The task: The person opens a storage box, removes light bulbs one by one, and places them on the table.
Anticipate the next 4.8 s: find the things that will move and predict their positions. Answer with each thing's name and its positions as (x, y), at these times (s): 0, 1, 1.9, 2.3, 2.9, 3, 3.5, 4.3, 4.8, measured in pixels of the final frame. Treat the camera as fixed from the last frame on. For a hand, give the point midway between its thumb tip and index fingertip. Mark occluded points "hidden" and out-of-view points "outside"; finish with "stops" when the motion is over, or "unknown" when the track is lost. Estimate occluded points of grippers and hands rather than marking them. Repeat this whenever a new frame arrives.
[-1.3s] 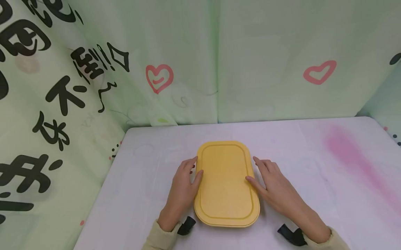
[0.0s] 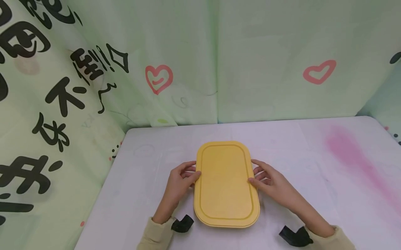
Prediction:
yellow box lid: (226, 183) (226, 183) (225, 183) (221, 183) (216, 183) (214, 183) (208, 182) (199, 179) (193, 177)
left hand: (205, 166) (203, 166) (202, 165) (198, 166) (194, 166) (192, 166) (187, 166) (179, 164) (174, 163)
right hand: (253, 168) (255, 167) (255, 167) (251, 167) (246, 167) (244, 168) (239, 166) (229, 164) (223, 161)

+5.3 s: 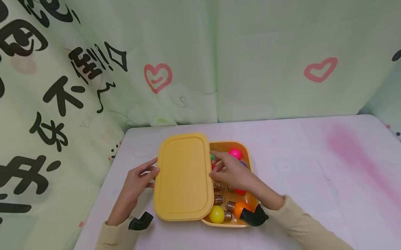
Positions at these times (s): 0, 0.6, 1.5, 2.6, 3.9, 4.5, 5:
yellow box lid: (184, 176) (174, 178) (164, 179) (158, 183) (160, 186) stops
left hand: (166, 163) (157, 164) (150, 166) (148, 172) (146, 176) (156, 168) (171, 161)
right hand: (214, 161) (205, 163) (193, 167) (187, 174) (182, 175) (181, 171) (190, 167)

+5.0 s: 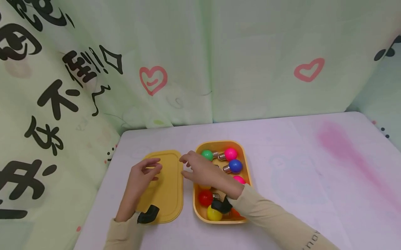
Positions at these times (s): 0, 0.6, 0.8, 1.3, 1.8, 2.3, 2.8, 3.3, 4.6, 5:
green light bulb: (209, 156) (209, 156) (209, 156) (209, 156) (209, 156) (208, 156) (206, 157) (206, 157) (219, 148) (228, 145)
left hand: (168, 162) (185, 160) (191, 161) (200, 165) stops
right hand: (187, 166) (199, 161) (204, 159) (211, 156) (213, 154) (212, 155) (211, 156) (210, 156) (223, 149) (232, 145)

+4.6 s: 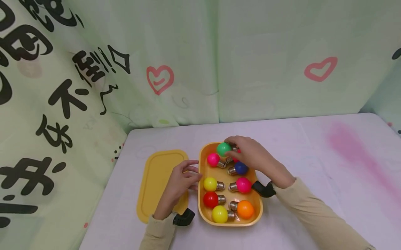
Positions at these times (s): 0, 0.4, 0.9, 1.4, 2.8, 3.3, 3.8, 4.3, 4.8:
green light bulb: (225, 149) (235, 146) (247, 144) (254, 142) (259, 146) stops
right hand: (229, 150) (239, 147) (250, 144) (258, 142) (262, 144) (260, 143) (248, 143) (233, 148) (225, 154)

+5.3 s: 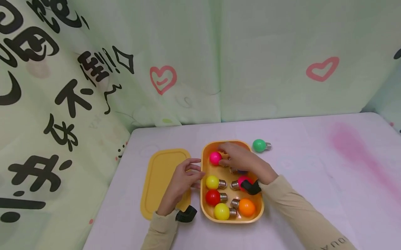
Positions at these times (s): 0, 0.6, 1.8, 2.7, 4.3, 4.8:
pink light bulb: (217, 159) (217, 158) (219, 153) (233, 152) (261, 151) (263, 154)
right hand: (223, 156) (218, 157) (220, 154) (234, 156) (262, 154) (264, 156)

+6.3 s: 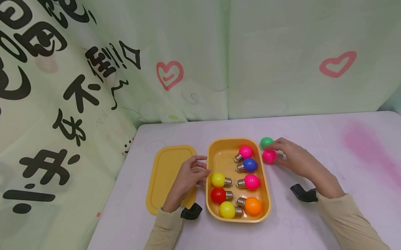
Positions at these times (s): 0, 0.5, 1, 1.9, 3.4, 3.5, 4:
right hand: (273, 157) (265, 155) (254, 157) (234, 166) (221, 178) (221, 178) (227, 175)

